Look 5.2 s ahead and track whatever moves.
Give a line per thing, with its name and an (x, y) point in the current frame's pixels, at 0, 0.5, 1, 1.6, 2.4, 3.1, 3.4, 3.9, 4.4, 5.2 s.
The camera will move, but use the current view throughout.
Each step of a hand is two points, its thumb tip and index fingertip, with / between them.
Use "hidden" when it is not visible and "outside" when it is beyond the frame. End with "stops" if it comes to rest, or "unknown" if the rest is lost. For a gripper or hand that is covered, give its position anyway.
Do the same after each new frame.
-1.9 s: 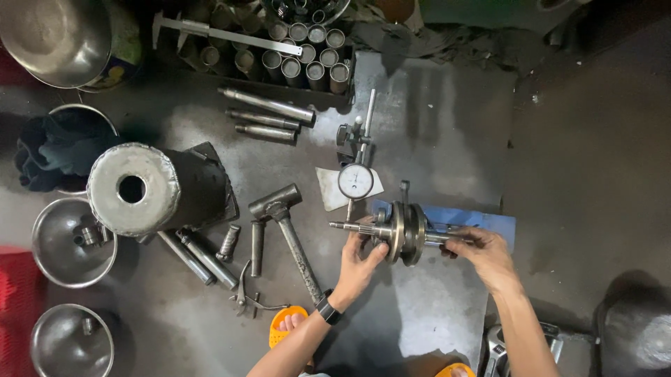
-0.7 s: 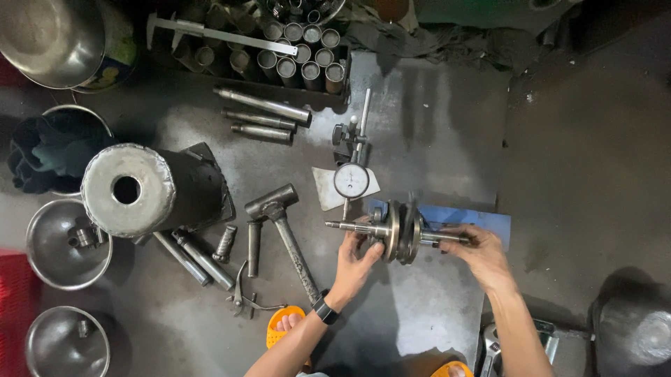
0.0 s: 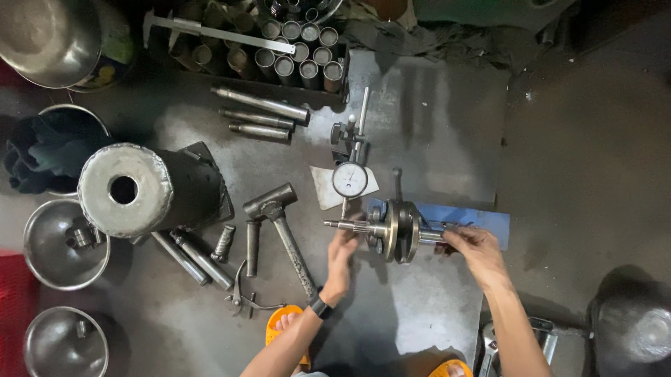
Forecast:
steel crankshaft with connecting rod: (401, 230) (423, 227) (417, 231) (408, 237) stops
left hand: (357, 241)/(358, 219) (341, 169)/(328, 125) (353, 158)/(344, 120) (348, 157)/(338, 123) stops
right hand: (446, 234)/(445, 243) (467, 229)/(461, 209) unknown

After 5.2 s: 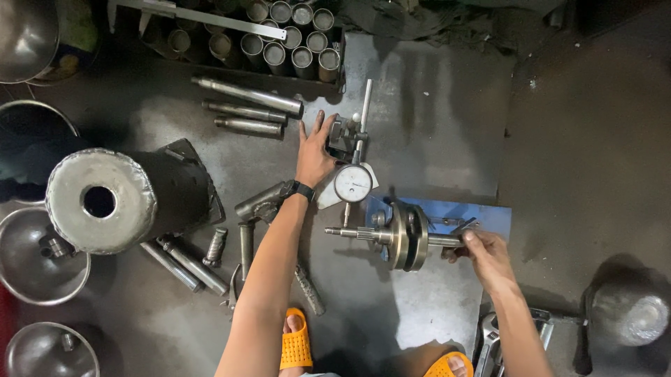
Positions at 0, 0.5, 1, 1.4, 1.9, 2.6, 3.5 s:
left hand: (340, 154)/(336, 114) (367, 255)/(350, 216) (384, 256)/(371, 217) stops
right hand: (463, 234)/(453, 240) (452, 247)/(452, 233) (465, 234)/(456, 231) (452, 245)/(452, 233) (447, 252)/(449, 231) (451, 244)/(450, 235) (448, 246)/(448, 236)

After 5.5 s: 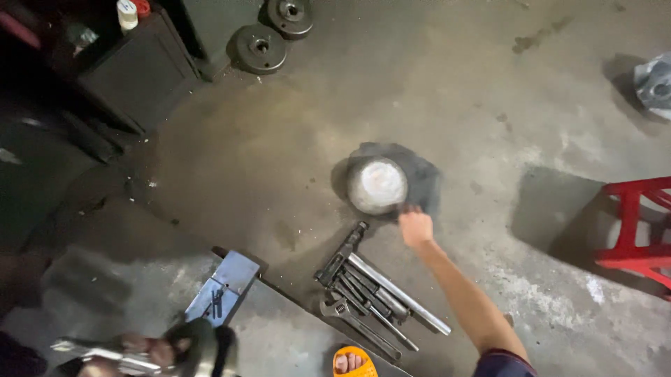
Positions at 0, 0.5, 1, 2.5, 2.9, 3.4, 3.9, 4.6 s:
steel crankshaft with connecting rod: (194, 356) (290, 307) (343, 227) outside outside outside outside outside
left hand: (114, 355)/(147, 352) (214, 284)/(247, 280) (265, 213)/(253, 200) outside outside outside outside outside
right hand: (406, 223)/(407, 216) (337, 257)/(304, 273) (371, 220)/(350, 214) outside/(146, 374) outside outside (172, 352)/(172, 342) (185, 347)/(189, 342)

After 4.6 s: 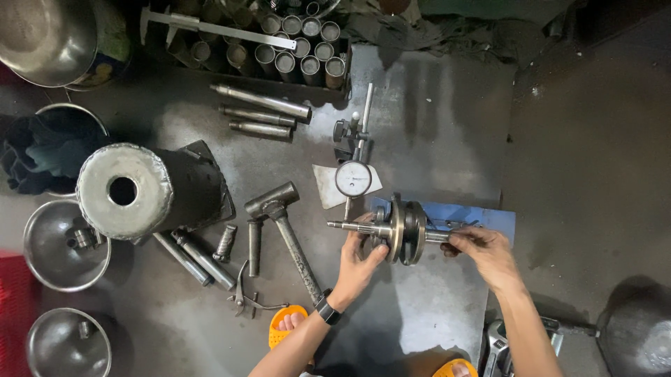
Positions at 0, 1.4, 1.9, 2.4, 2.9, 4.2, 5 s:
left hand: (386, 248)/(376, 216) (384, 247)/(374, 216) (385, 248)/(375, 218) (338, 182)/(317, 147) (338, 155)/(340, 116) (335, 153)/(341, 118) (338, 158)/(337, 118)
right hand: (451, 241)/(449, 239) (447, 243)/(447, 231) (447, 239)/(446, 233) (447, 241)/(445, 222) (448, 240)/(447, 232) (456, 230)/(447, 224) (449, 244)/(449, 230)

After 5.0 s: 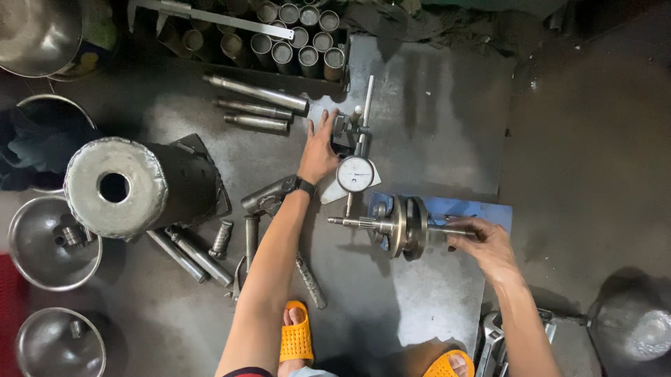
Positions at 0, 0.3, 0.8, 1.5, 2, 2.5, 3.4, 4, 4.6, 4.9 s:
steel crankshaft with connecting rod: (407, 227) (408, 225) (403, 226) (404, 227) (423, 293) (570, 328) outside (650, 356) (439, 259) (424, 242)
left hand: (337, 153)/(336, 112) (345, 222)/(340, 195) (380, 242)/(370, 207) (380, 240)/(372, 209) (380, 271)/(382, 263) (628, 303)/(605, 300) outside (601, 328)/(597, 309) (379, 258)/(384, 243) (372, 243)/(375, 239)
right hand: (449, 241)/(449, 226) (460, 225)/(449, 220) (449, 233)/(448, 223) (453, 227)/(444, 218) (472, 300)/(469, 290) (565, 361)/(561, 275) outside outside (480, 280)/(486, 262) (461, 258)/(460, 240)

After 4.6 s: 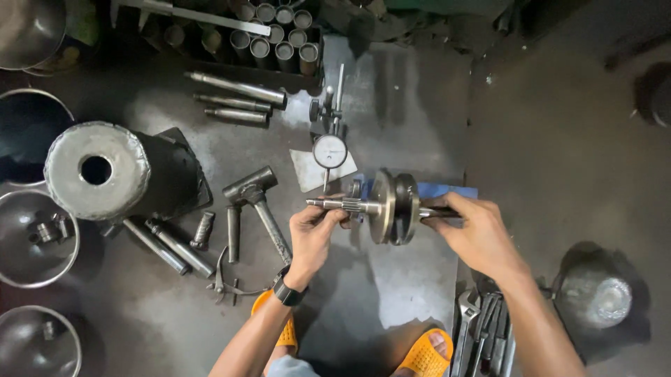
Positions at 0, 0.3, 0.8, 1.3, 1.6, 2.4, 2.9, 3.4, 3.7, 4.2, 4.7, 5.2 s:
steel crankshaft with connecting rod: (393, 208) (383, 201) (376, 199) stops
left hand: (340, 212)/(345, 199) (337, 207)/(341, 204) (339, 208)/(338, 193) (361, 212)/(347, 187) stops
right hand: (429, 222)/(433, 207) (414, 209)/(414, 194) (413, 205)/(412, 189) (421, 204)/(418, 206) (418, 210)/(418, 202) (415, 215)/(416, 202) (412, 218)/(415, 194) (427, 195)/(417, 205) (418, 204)/(416, 206) (420, 202)/(414, 191) (420, 201)/(416, 209) (415, 215)/(416, 199)

